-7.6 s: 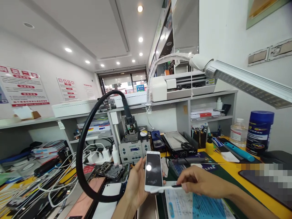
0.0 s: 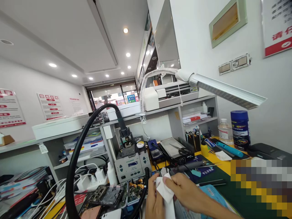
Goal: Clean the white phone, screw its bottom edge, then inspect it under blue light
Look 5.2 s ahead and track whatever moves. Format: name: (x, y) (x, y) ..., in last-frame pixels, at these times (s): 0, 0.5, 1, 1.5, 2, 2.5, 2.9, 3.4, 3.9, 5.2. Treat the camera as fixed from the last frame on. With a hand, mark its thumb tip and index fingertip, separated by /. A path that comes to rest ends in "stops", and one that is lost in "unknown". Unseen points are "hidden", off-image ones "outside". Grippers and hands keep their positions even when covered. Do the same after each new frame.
white smartphone: hidden hidden (160, 200) (155, 195) (147, 194) (145, 194) (146, 197) (149, 196) (145, 194) (147, 195)
small white cleaning cloth: (164, 189) (169, 177) (169, 186) (169, 180) (166, 184) (163, 191) (170, 186) (166, 183) (169, 178) (166, 182)
right hand: (161, 176)/(175, 194) (166, 166)/(178, 191) (161, 173)/(172, 202) (165, 169)/(176, 193) (167, 171)/(166, 176) (168, 193)/(173, 190) (163, 186)/(168, 187) (170, 181)/(170, 180) (165, 174)/(167, 179) (166, 176)/(169, 182)

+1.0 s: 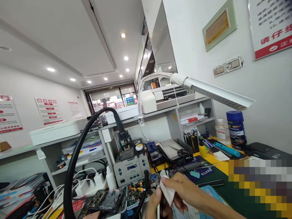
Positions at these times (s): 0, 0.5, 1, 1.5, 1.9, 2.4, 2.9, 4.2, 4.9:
white smartphone: (159, 204) (154, 199) (146, 198) (143, 198) (144, 201) (147, 200) (143, 198) (145, 200) (155, 204)
small white cleaning cloth: (167, 189) (168, 183) (164, 187) (162, 194) (169, 190) (165, 186) (168, 181) (165, 185) (160, 183)
left hand: (155, 187)/(165, 209) (151, 185)/(167, 185) (141, 179)/(162, 183) (138, 179)/(159, 182) (136, 184)/(157, 186) (146, 178)/(160, 182) (139, 175)/(158, 178) (144, 175)/(159, 180) (154, 180)/(166, 205)
right hand: (160, 176)/(170, 205) (163, 171)/(174, 196) (166, 173)/(165, 179) (166, 196)/(171, 193) (162, 190)/(167, 190) (169, 184)/(169, 182) (164, 177)/(166, 182) (165, 179)/(167, 185) (164, 183)/(159, 190)

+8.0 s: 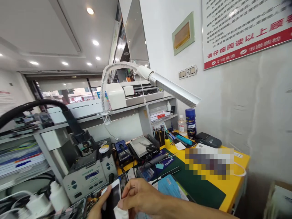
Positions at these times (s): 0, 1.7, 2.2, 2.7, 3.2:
small white cleaning cloth: (121, 211) hidden hidden hidden outside

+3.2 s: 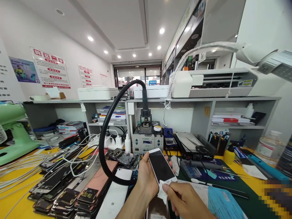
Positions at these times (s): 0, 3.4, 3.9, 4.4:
white smartphone: (162, 168) hidden hidden (183, 184)
small white cleaning cloth: (164, 190) hidden hidden (180, 174)

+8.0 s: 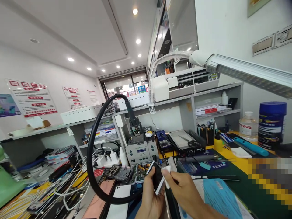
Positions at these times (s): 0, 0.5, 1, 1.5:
small white cleaning cloth: (167, 175) (174, 165) (166, 185) (157, 197)
left hand: (157, 168)/(157, 168) (156, 165)/(160, 166) (148, 159)/(158, 167) (153, 160)/(155, 158)
right hand: (162, 175)/(174, 191) (172, 155)/(176, 172) (161, 181)/(175, 195) (153, 197)/(169, 209)

